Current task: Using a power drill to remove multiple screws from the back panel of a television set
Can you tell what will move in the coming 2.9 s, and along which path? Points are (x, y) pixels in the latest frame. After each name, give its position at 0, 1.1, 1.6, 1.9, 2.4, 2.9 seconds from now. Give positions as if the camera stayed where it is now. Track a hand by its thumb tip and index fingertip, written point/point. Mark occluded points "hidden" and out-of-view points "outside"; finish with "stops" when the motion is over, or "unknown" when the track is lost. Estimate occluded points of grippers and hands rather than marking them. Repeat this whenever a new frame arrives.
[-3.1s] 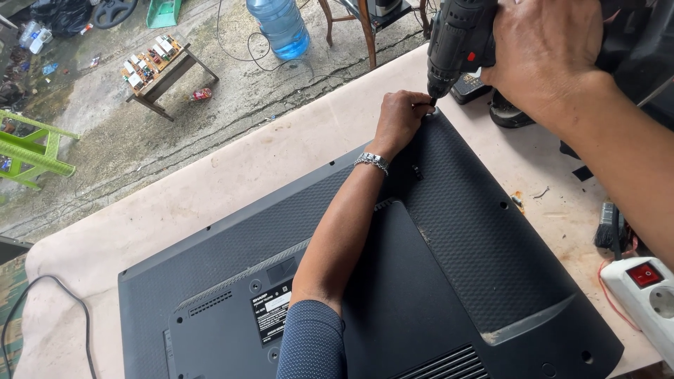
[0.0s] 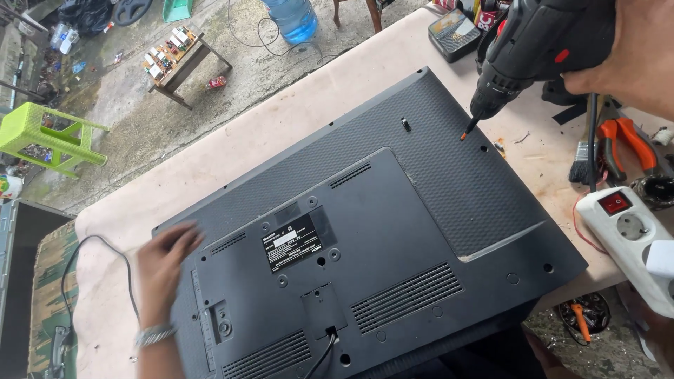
black cordless power drill: (542, 44) hidden hidden (165, 144) (166, 142) (167, 139)
left hand: (196, 235)/(198, 229) (144, 346)/(141, 331) (202, 188)/(202, 181) (206, 187)/(207, 179) stops

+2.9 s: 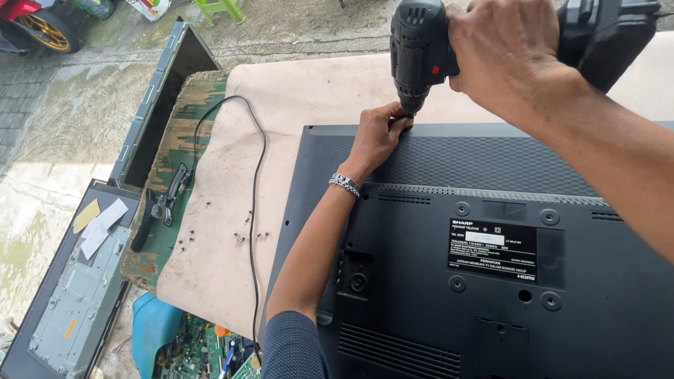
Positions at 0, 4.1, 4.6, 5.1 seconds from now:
black cordless power drill: (423, 47) hidden (258, 149) (243, 176)
left hand: (408, 121)/(414, 117) (301, 120)/(302, 116) (264, 212)/(263, 208) (265, 225)/(267, 220)

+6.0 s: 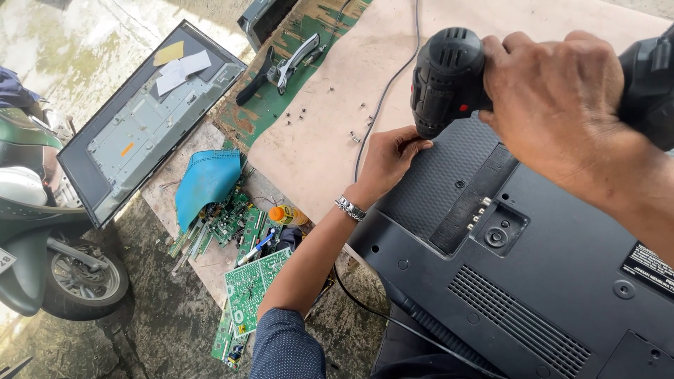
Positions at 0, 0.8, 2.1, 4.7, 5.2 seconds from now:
black cordless power drill: (451, 79) (472, 64) (464, 76) hidden hidden
left hand: (428, 142)/(434, 132) (426, 132)/(436, 122) (433, 144)/(435, 138) outside outside
right hand: (477, 121)/(505, 69) (496, 97)/(543, 64) (482, 124)/(521, 70) unknown

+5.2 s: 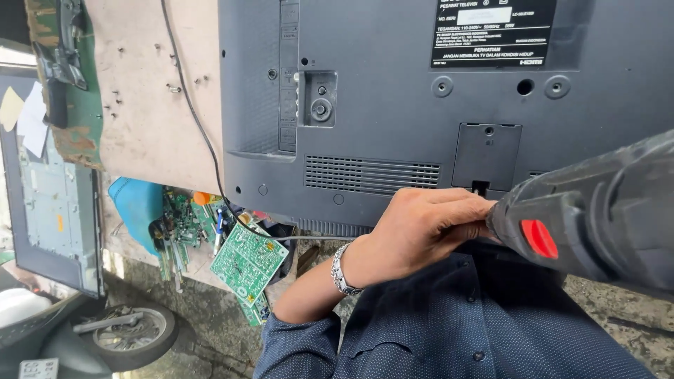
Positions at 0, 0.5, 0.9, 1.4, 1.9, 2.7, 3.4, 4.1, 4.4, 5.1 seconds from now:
black cordless power drill: hidden (597, 232) (570, 240) (570, 248) (566, 244) (567, 245) (563, 273) (567, 272) (569, 262) (559, 269)
left hand: (490, 225)/(503, 218) (480, 247)/(499, 218) (475, 253)/(496, 227) (475, 254)/(498, 237) (470, 252)/(494, 235) (473, 258)/(488, 248) (465, 249)/(493, 239) (470, 250)/(492, 238) (470, 252)/(491, 243) (463, 252)/(484, 254)

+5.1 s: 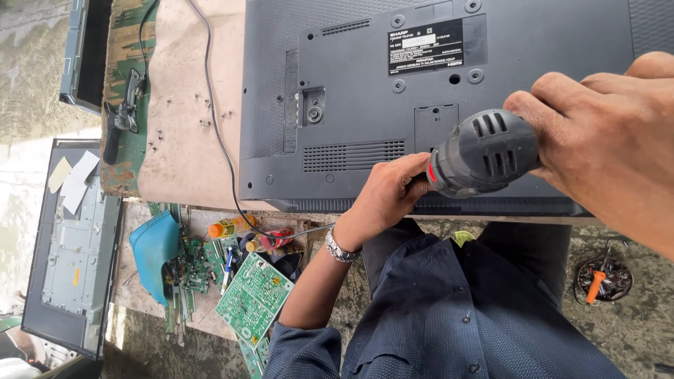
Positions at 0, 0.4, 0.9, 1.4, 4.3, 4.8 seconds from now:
black cordless power drill: (485, 154) (479, 156) (475, 157) (479, 154) (589, 166) (614, 105)
small metal screw: hidden hidden hidden hidden (440, 148) (417, 81)
left hand: (428, 181)/(441, 172) (437, 184)/(445, 162) (445, 199)/(443, 154) (434, 202)/(429, 152) (421, 144)/(436, 121) (433, 144)/(446, 106)
right hand: (526, 150)/(537, 121) (504, 132)/(537, 125) (496, 134)/(534, 123) (514, 137)/(530, 117) outside (634, 110)/(660, 110)

